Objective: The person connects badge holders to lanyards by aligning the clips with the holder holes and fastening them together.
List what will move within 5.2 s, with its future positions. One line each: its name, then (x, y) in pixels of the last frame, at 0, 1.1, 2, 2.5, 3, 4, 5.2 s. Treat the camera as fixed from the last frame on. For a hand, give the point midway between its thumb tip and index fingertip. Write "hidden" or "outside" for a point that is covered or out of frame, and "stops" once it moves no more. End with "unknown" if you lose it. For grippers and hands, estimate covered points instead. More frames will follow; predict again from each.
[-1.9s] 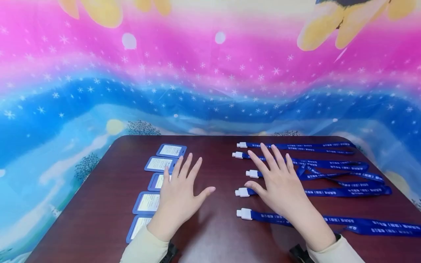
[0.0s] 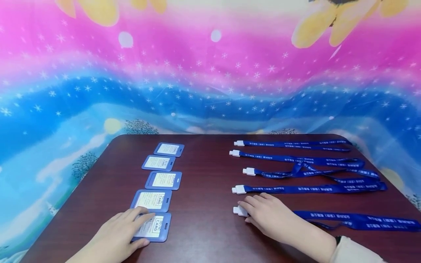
blue badge holder: (150, 226) (161, 226) (171, 227) stops
blue lanyard with white clip: (331, 218) (330, 218) (317, 217) (299, 215) (284, 217) (278, 217) (277, 216)
left hand: (154, 232) (163, 232) (175, 233) (175, 234) (175, 235) (175, 233) (171, 217)
right hand: (244, 215) (243, 212) (232, 214) (218, 219) (204, 224) (200, 222) (203, 223)

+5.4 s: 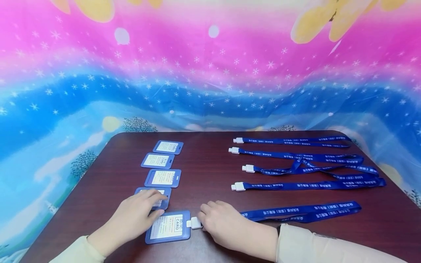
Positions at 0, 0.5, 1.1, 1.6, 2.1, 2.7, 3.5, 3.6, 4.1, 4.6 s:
blue badge holder: (151, 198) (152, 198) (163, 197) (167, 197) (167, 197) (167, 197) (167, 197) (167, 197) stops
blue lanyard with white clip: (310, 186) (310, 186) (310, 186) (310, 186) (310, 186) (311, 186) (308, 186) (306, 186) (291, 188) (273, 190)
left hand: (166, 207) (162, 200) (175, 198) (178, 198) (179, 199) (179, 199) (179, 199) (180, 198) (183, 200) (183, 199)
right hand: (203, 224) (208, 225) (210, 225) (211, 219) (220, 202) (237, 186) (238, 187) (236, 187) (219, 189) (202, 192)

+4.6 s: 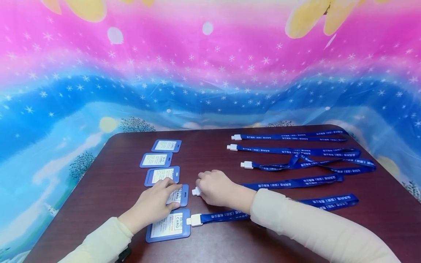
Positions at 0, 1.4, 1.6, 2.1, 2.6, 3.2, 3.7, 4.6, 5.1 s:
blue lanyard with white clip: (271, 186) (265, 188) (265, 187) (265, 188) (265, 188) (269, 188) (268, 189) (255, 192) (255, 192)
left hand: (182, 197) (184, 197) (183, 197) (184, 197) (184, 197) (183, 197) (179, 189) (178, 175) (183, 176)

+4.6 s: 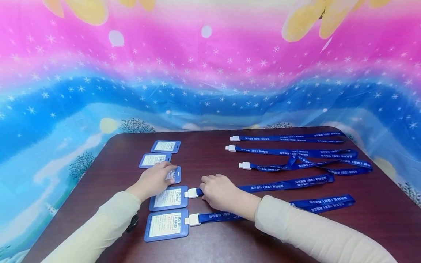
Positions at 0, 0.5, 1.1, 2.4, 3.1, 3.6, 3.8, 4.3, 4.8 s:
twisted blue lanyard with white clip: (303, 163) (303, 163) (303, 163) (302, 163) (290, 162) (279, 162) (276, 162) (260, 162) (253, 162)
right hand: (203, 194) (202, 195) (220, 176) (247, 166) (230, 168) (220, 167) (217, 167) (202, 171) (192, 172)

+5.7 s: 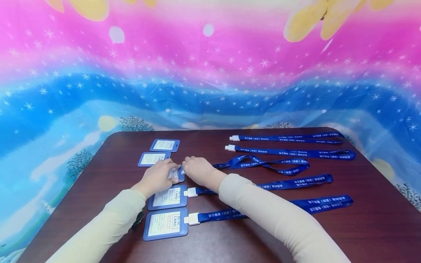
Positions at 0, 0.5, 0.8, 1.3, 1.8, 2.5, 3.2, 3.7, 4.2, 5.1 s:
left hand: (180, 175) (180, 175) (181, 174) (180, 175) (180, 174) (180, 175) (180, 174) (176, 171) (172, 167) (163, 157)
right hand: (189, 169) (188, 169) (188, 169) (188, 170) (187, 169) (186, 171) (191, 173) (213, 159) (233, 149) (231, 150)

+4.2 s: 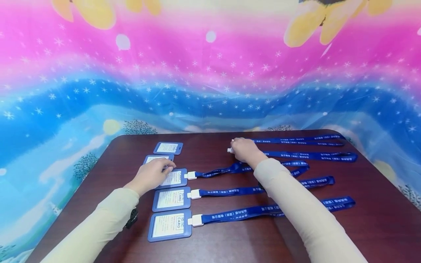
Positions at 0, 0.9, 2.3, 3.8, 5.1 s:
blue badge holder: (159, 161) (160, 161) (174, 161) stops
blue lanyard with white clip: (293, 155) (292, 156) (292, 156) (262, 155) (249, 154)
left hand: (175, 169) (166, 159) (182, 162) stops
right hand: (235, 151) (233, 152) (233, 153) (206, 156) (191, 161)

